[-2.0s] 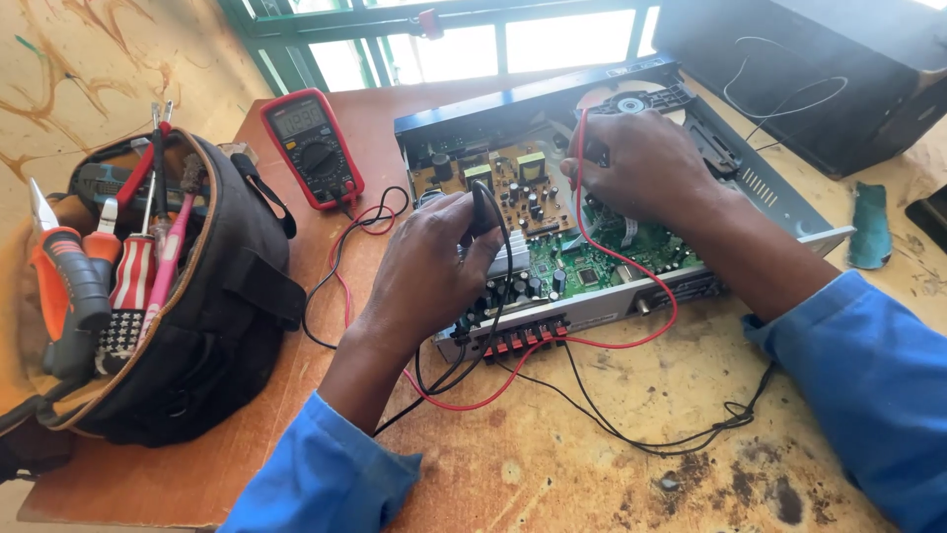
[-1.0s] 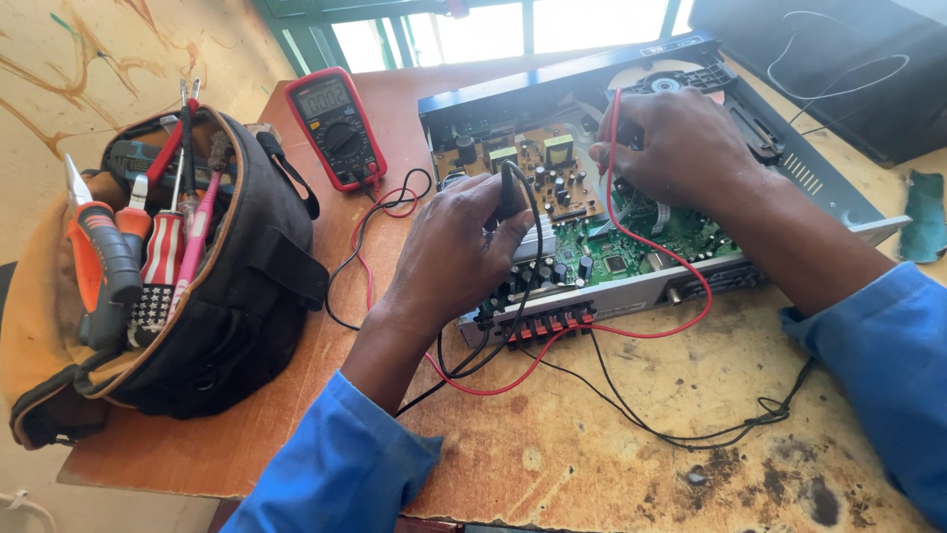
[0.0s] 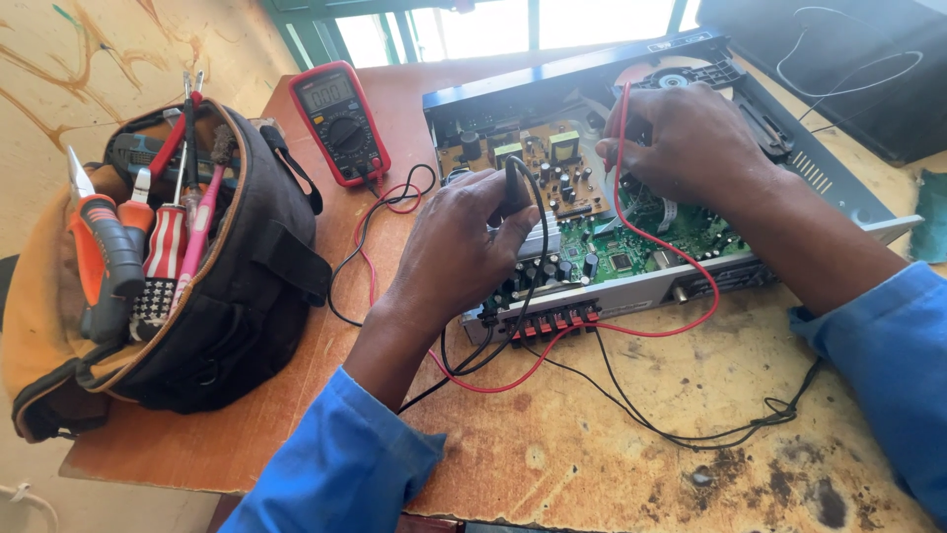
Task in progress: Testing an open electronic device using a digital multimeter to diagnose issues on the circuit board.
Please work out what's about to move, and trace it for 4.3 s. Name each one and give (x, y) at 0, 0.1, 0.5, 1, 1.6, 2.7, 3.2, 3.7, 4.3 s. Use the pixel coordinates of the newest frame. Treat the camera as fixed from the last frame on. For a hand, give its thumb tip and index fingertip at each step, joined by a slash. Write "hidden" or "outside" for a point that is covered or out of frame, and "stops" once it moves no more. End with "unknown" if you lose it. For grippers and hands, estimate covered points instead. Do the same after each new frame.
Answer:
red multimeter probe: (617, 121) (618, 122) (618, 119) (620, 119) (628, 126) (634, 111) (604, 72) (609, 77) (604, 81)
right hand: (599, 145)/(608, 137) (600, 145)/(609, 139) (601, 144)/(609, 139) (602, 144)/(614, 142) (607, 147)/(612, 144) (611, 107)/(619, 121) (579, 65)/(599, 87) (589, 69)/(602, 90) (583, 77)/(596, 91)

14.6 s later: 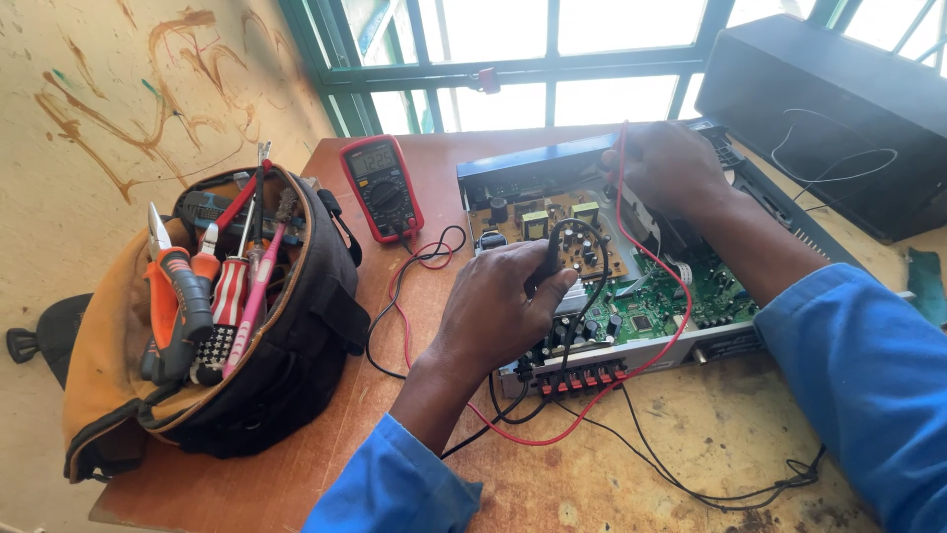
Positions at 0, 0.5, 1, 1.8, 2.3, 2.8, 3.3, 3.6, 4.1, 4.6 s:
right hand: (606, 154)/(610, 163) (605, 156)/(610, 163) (605, 156)/(609, 163) (607, 153)/(608, 160) (607, 156)/(608, 163) (607, 152)/(618, 169) (615, 155)/(622, 175) stops

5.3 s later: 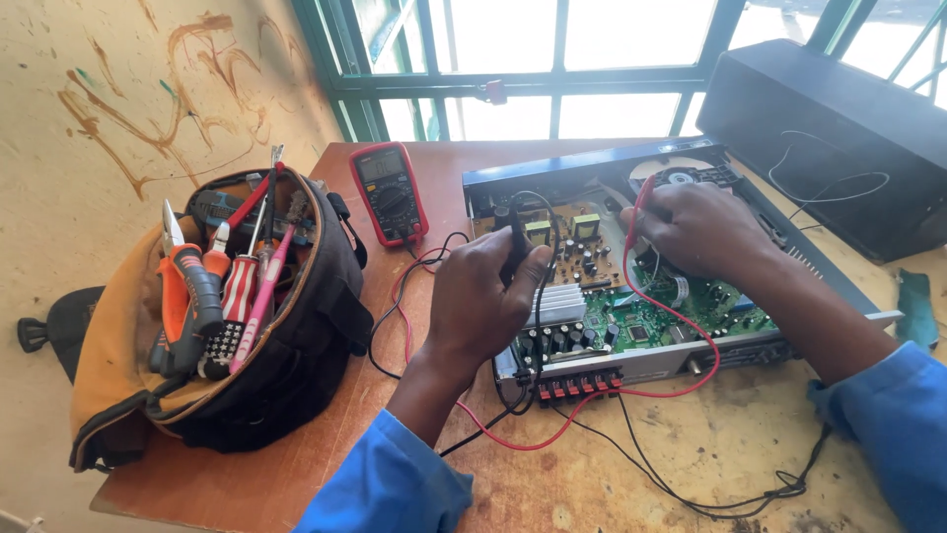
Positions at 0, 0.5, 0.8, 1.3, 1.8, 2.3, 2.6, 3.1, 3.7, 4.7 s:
black multimeter probe: (516, 244) (493, 242) (498, 248) (499, 251) (500, 256) stops
left hand: (544, 243)/(532, 271) (512, 253)/(502, 260) (524, 244)/(509, 274) (516, 270)/(509, 264) (522, 257)/(510, 273) (525, 263)/(511, 284) (523, 258)/(506, 282) stops
right hand: (635, 219)/(640, 226) (628, 218)/(632, 226) (626, 212)/(630, 222) (626, 212)/(630, 227) (625, 210)/(629, 226) (628, 220)/(628, 233) (629, 219)/(630, 235) (631, 218)/(629, 234) (631, 219)/(629, 235) (631, 198)/(629, 218)

